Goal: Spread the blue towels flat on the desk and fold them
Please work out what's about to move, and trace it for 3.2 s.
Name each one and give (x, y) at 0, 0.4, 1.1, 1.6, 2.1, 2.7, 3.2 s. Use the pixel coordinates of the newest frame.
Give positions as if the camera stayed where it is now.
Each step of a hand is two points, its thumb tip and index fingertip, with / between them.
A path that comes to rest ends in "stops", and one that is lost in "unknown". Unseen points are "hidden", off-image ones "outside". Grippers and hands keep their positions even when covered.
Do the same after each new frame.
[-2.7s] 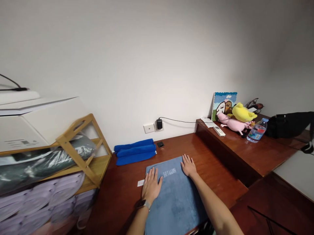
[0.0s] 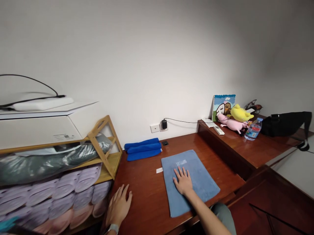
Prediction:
gray-blue towel with white lettering: (188, 180) (195, 169) (196, 148) stops
bright blue towel: (144, 151) (144, 151) (144, 151) (144, 151) (142, 153) (145, 157) (152, 190)
left hand: (129, 192)/(127, 185) (129, 192)/(127, 185) (128, 194)/(127, 186) (127, 195)/(127, 187) (127, 197)/(128, 188) (128, 197)/(128, 188) (135, 195)/(137, 195)
right hand: (174, 177)/(174, 169) (191, 171)/(192, 165) (194, 153)/(196, 149) (193, 150)/(194, 146) (148, 160)/(146, 153) (152, 160)/(148, 159) (156, 201)/(154, 199)

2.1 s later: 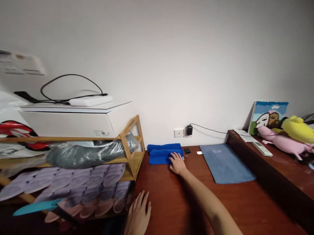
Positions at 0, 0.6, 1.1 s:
bright blue towel: (165, 157) (167, 162) (174, 204)
left hand: (148, 203)/(149, 192) (149, 203)/(149, 193) (157, 206)/(158, 206)
right hand: (171, 166)/(169, 158) (174, 167)/(171, 164) (178, 221)/(175, 216)

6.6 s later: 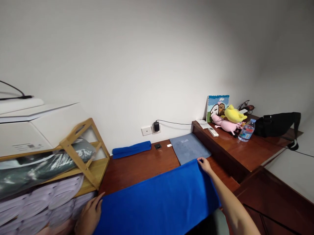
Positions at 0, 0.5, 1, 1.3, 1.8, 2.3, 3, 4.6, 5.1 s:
bright blue towel: (132, 149) (132, 149) (132, 149) (132, 149) (132, 149) (132, 149) (132, 149) (132, 137) (127, 140)
left hand: (99, 201)/(104, 194) (110, 204)/(112, 197) (124, 208)/(123, 194) (122, 209)/(123, 197) (118, 209)/(117, 197) (114, 209)/(110, 198) (128, 201)/(126, 191) (128, 130)/(128, 131) (115, 116)/(116, 118)
right hand: (198, 160)/(196, 160) (195, 165)/(194, 159) (153, 189)/(154, 178) (186, 172)/(186, 164) (178, 178)/(177, 169) (197, 170)/(198, 164) (152, 191)/(151, 181) (200, 175)/(201, 169) (199, 175)/(201, 168)

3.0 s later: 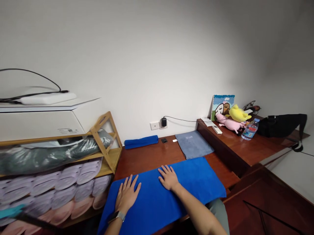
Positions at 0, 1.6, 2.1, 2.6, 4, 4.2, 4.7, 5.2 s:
bright blue towel: (141, 141) (141, 130) (138, 131) (141, 150) stops
left hand: (139, 184)/(136, 176) (139, 123)/(138, 124) (129, 110)/(129, 112) (136, 151)/(137, 151) (122, 196)/(123, 184) (126, 192)/(125, 181) (133, 188)/(131, 178) (127, 189)/(124, 179)
right hand: (159, 177)/(158, 169) (202, 168)/(203, 162) (201, 167)/(203, 162) (202, 167)/(203, 162) (200, 165)/(201, 159) (195, 163)/(196, 158) (184, 166)/(184, 160) (201, 162)/(203, 157)

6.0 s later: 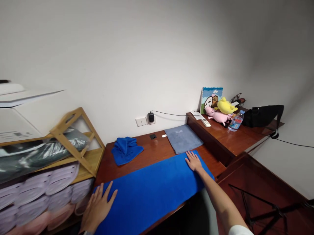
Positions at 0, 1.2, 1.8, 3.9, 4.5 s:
left hand: (115, 195)/(111, 184) (113, 190)/(109, 180) (116, 193)/(115, 183) (101, 216)/(102, 202) (109, 202)/(104, 192)
right hand: (185, 158)/(186, 152) (188, 155)/(189, 149) (179, 161)/(180, 155) (193, 167)/(194, 161) (186, 158)/(187, 153)

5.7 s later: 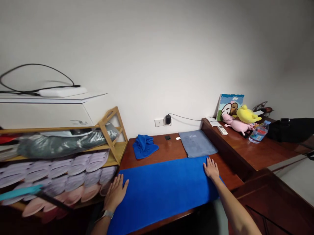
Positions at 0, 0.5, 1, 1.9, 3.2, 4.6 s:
left hand: (126, 182)/(121, 176) (132, 207)/(132, 194) (110, 215)/(109, 201) (128, 181)/(120, 174) (134, 187)/(132, 177) unknown
right hand: (204, 163)/(207, 158) (151, 198)/(151, 186) (201, 183)/(203, 174) (207, 163)/(211, 158) (197, 164)/(197, 158) (203, 160)/(204, 155)

